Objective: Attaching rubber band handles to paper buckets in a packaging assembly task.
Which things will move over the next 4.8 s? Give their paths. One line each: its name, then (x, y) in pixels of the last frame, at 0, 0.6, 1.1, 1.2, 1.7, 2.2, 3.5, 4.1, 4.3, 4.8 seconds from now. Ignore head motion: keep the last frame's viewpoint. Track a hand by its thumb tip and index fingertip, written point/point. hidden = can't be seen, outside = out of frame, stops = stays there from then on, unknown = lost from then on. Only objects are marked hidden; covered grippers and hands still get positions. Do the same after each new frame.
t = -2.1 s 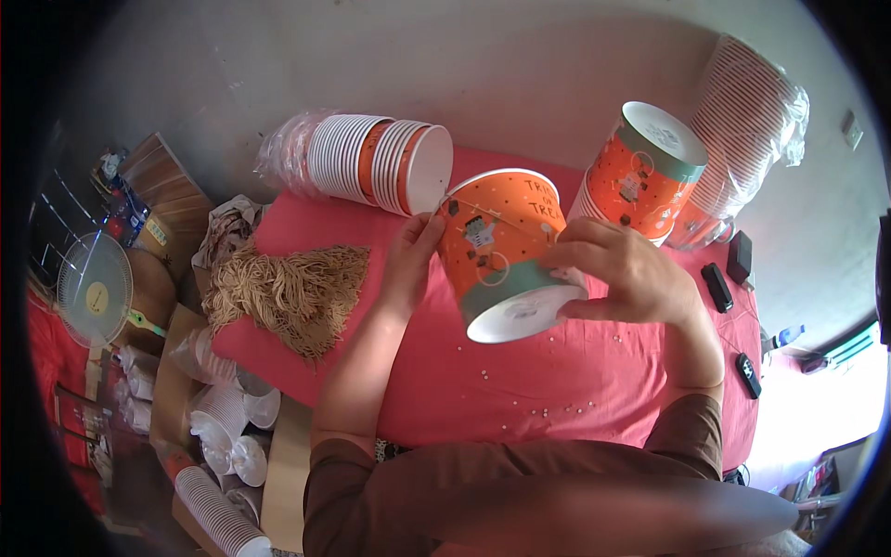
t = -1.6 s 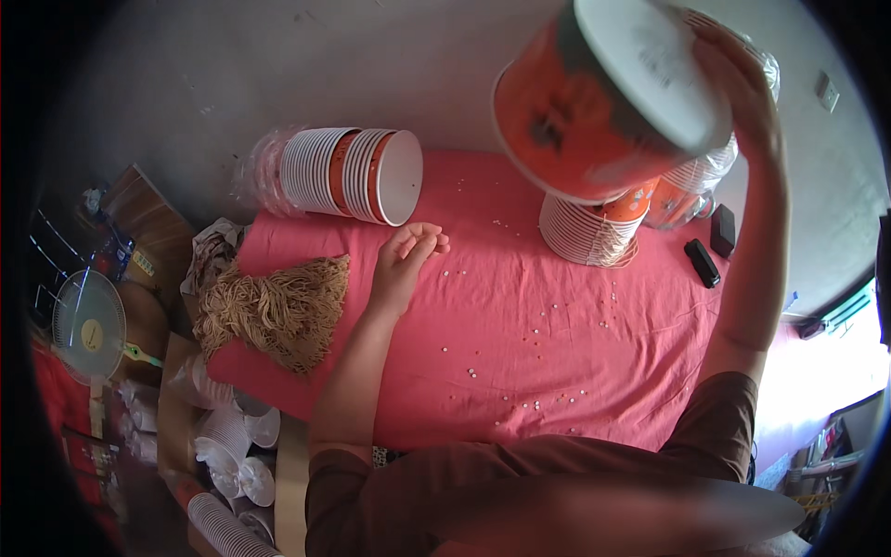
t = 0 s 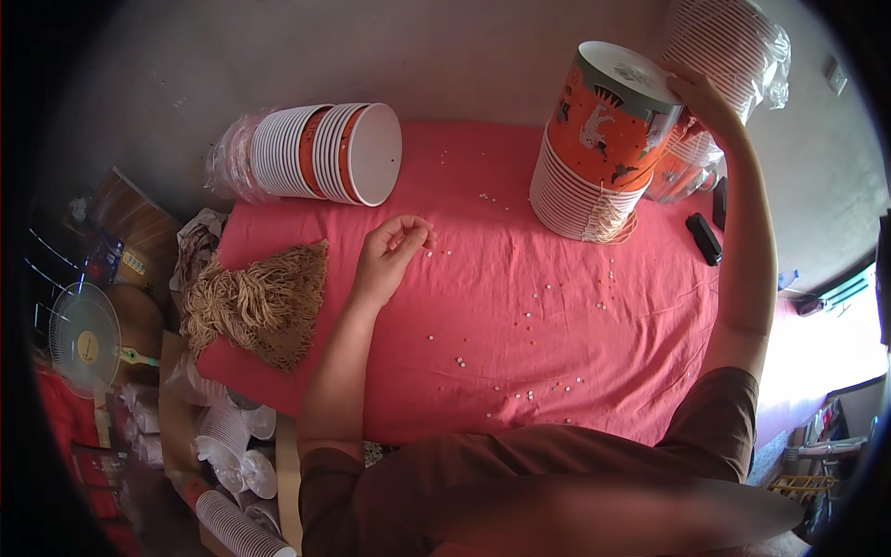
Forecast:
orange printed paper bucket: (372, 155) (372, 155) (372, 155) (370, 149) (397, 157) (442, 182) (463, 219) stops
tan handle string: hidden hidden hidden hidden hidden hidden hidden hidden (262, 275) (338, 268)
left hand: (423, 230)/(430, 228) (404, 221)/(409, 216) (342, 214)/(315, 189) (346, 214)/(311, 181) (354, 216)/(323, 190) (345, 206)/(323, 184) (259, 269)/(258, 267) (276, 276)/(273, 272) (276, 275)/(271, 273) (329, 278)/(322, 276)
right hand: (670, 77)/(658, 66) (644, 49)/(640, 23) (369, 204)/(365, 180) (352, 194)/(351, 180) (400, 209)/(402, 201) (457, 199)/(452, 185) (452, 281)/(456, 265) (454, 280)/(458, 265) (455, 280)/(459, 264) (441, 292)/(432, 252)

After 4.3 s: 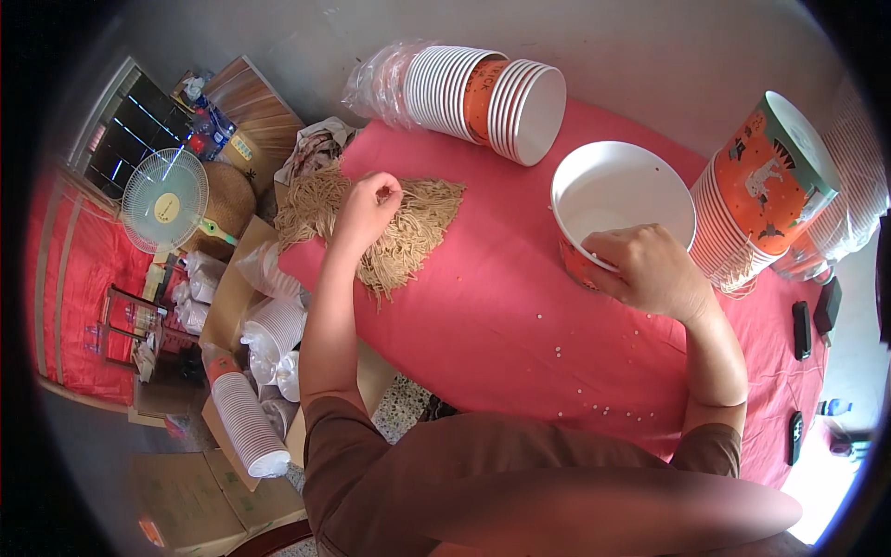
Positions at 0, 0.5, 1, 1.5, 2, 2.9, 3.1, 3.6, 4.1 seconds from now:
tan handle string: (386, 194) (484, 213) (538, 254) (540, 264) (577, 327) (567, 254) (570, 251) stops
left hand: (400, 198)/(396, 194) (471, 220)/(465, 215) (510, 258)/(503, 250) (514, 267)/(508, 264) (570, 342)/(579, 320) (567, 257)/(561, 251) (569, 254)/(561, 249) (571, 253)/(561, 251) (570, 260)/(554, 243)
right hand: (592, 271)/(600, 256) (581, 277)/(587, 234) (595, 273)/(595, 244) (585, 274)/(586, 261) (619, 318)/(621, 306) (621, 263)/(618, 244) (618, 254)/(613, 237) (592, 241)/(586, 239) (620, 228)/(617, 221)

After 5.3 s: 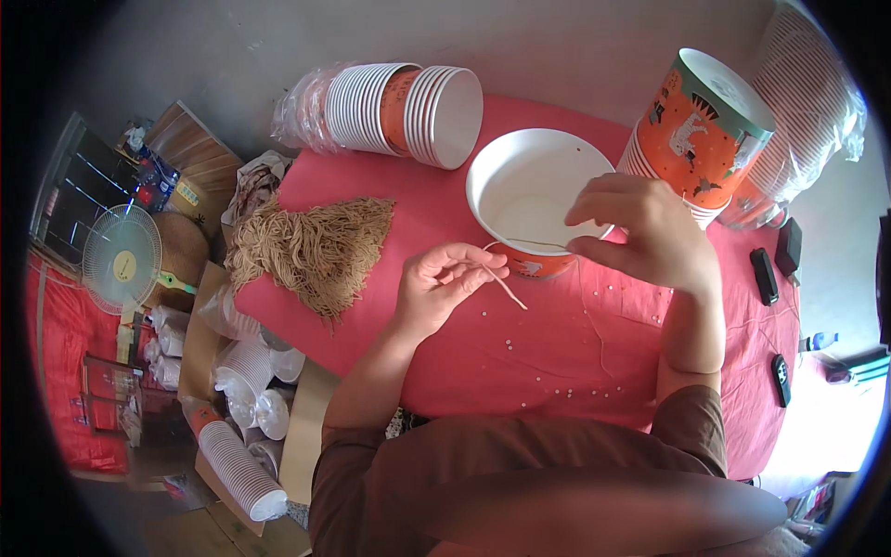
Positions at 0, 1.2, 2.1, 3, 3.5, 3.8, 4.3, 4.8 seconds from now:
tan handle string: (504, 244) (527, 236) (517, 263) (524, 263) (528, 264) (527, 265) (515, 269) (514, 269)
left hand: (482, 273)/(491, 259) (491, 232)/(503, 220) (488, 236)/(491, 240) (492, 242)/(495, 239) (489, 243)/(495, 240) (499, 248)/(494, 242) (495, 241)/(495, 237) (497, 250)/(492, 243)
right hand: (583, 249)/(583, 226) (557, 239)/(550, 232) (526, 240)/(520, 222) (521, 244)/(520, 231) (516, 243)/(516, 232) (515, 246)/(514, 233) (515, 242)/(518, 240) (506, 251)/(522, 243)

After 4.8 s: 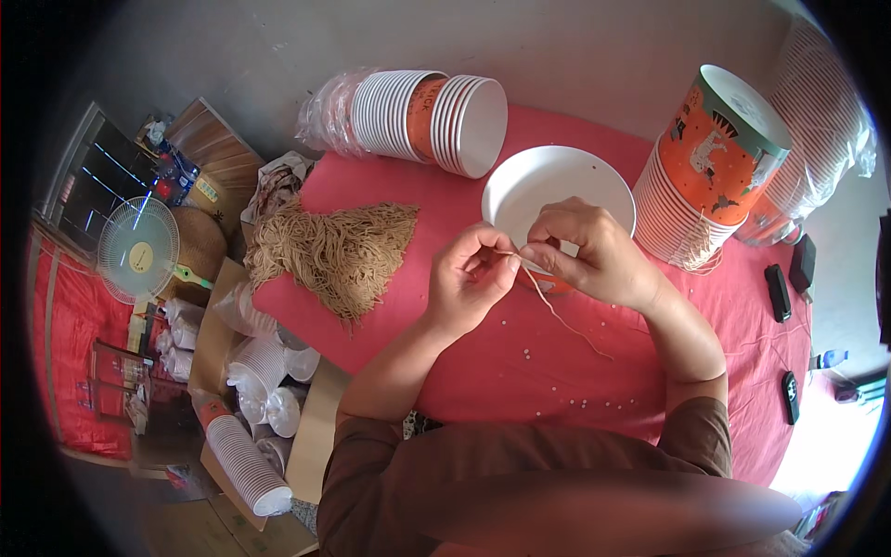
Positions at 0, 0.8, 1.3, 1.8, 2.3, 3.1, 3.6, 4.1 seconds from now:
tan handle string: (533, 280) (539, 275) (532, 263) (525, 238) (538, 240) (560, 241) (574, 224) (584, 231)
left hand: (517, 261)/(512, 254) (498, 248)/(505, 246) (506, 249)/(508, 242) (498, 247)/(500, 245) (525, 241)/(523, 227) (514, 260)/(513, 256) (515, 271)/(514, 264) (518, 271)/(519, 261)
right hand: (527, 262)/(542, 255) (530, 259)/(525, 244) (537, 250)/(541, 241) (550, 246)/(545, 231) (566, 246)/(560, 229) (613, 255)/(613, 231) (634, 202)/(640, 184) (633, 225)/(639, 201)

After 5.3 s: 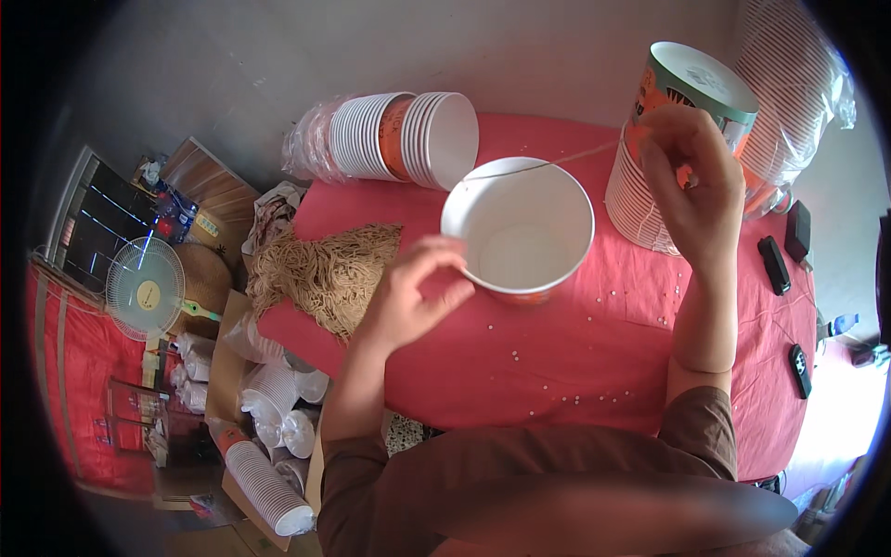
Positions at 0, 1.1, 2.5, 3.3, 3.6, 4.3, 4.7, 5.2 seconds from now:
orange printed paper bucket: (518, 230) (518, 202) (518, 202) (518, 202) (518, 202) (532, 188) stops
tan handle string: (550, 163) (544, 201) (524, 211) (508, 212) (521, 208) (525, 180) stops
left hand: (474, 290)/(466, 268) (522, 282)/(526, 276) (499, 291)/(482, 262) (500, 276)/(500, 264) (507, 274)/(503, 258) (503, 274)/(510, 265) stops
right hand: (645, 146)/(648, 132) (578, 196)/(561, 179) (513, 283)/(504, 265) (523, 271)/(520, 259) (533, 258)/(529, 248) (543, 259)/(552, 253) (541, 264)/(554, 259) (538, 267)/(553, 261)

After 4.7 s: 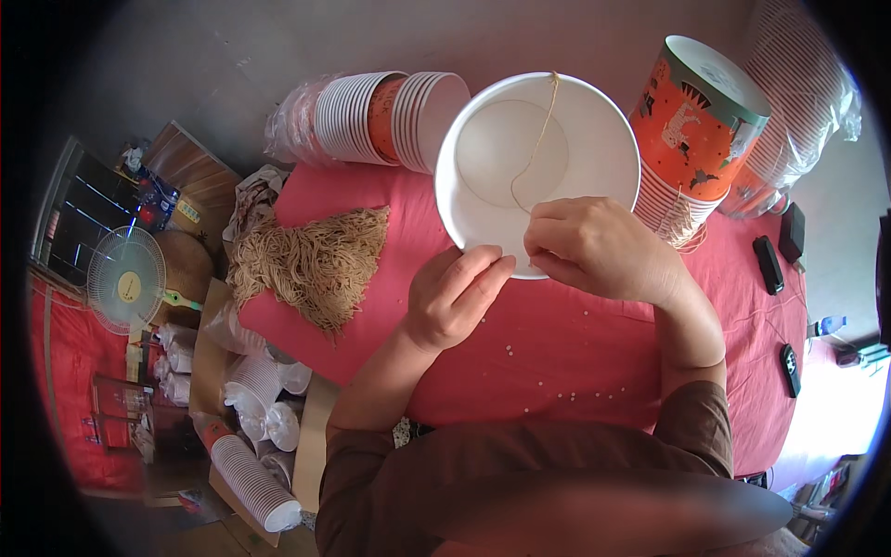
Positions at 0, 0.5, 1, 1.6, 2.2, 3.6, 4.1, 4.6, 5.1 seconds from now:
orange printed paper bucket: (537, 177) (535, 177) (535, 178) (532, 187) (536, 194) stops
tan handle string: (528, 167) (529, 168) (528, 170) (531, 185) (547, 171) (499, 221) (512, 212) (521, 208) (483, 206)
left hand: (495, 269)/(507, 259) (496, 268)/(506, 258) (497, 266)/(506, 259) (500, 257)/(502, 245) (510, 254)/(502, 243) (488, 211)/(485, 179) (457, 193)/(459, 193) (506, 223)/(506, 217) (465, 205)/(473, 205)
right hand: (542, 257)/(555, 252) (539, 260)/(554, 254) (539, 261)/(554, 255) (535, 259)/(537, 255) (532, 255)/(524, 245) (509, 237)/(500, 215) (542, 206)/(542, 191) (540, 202)/(525, 194) (506, 234)/(504, 209)

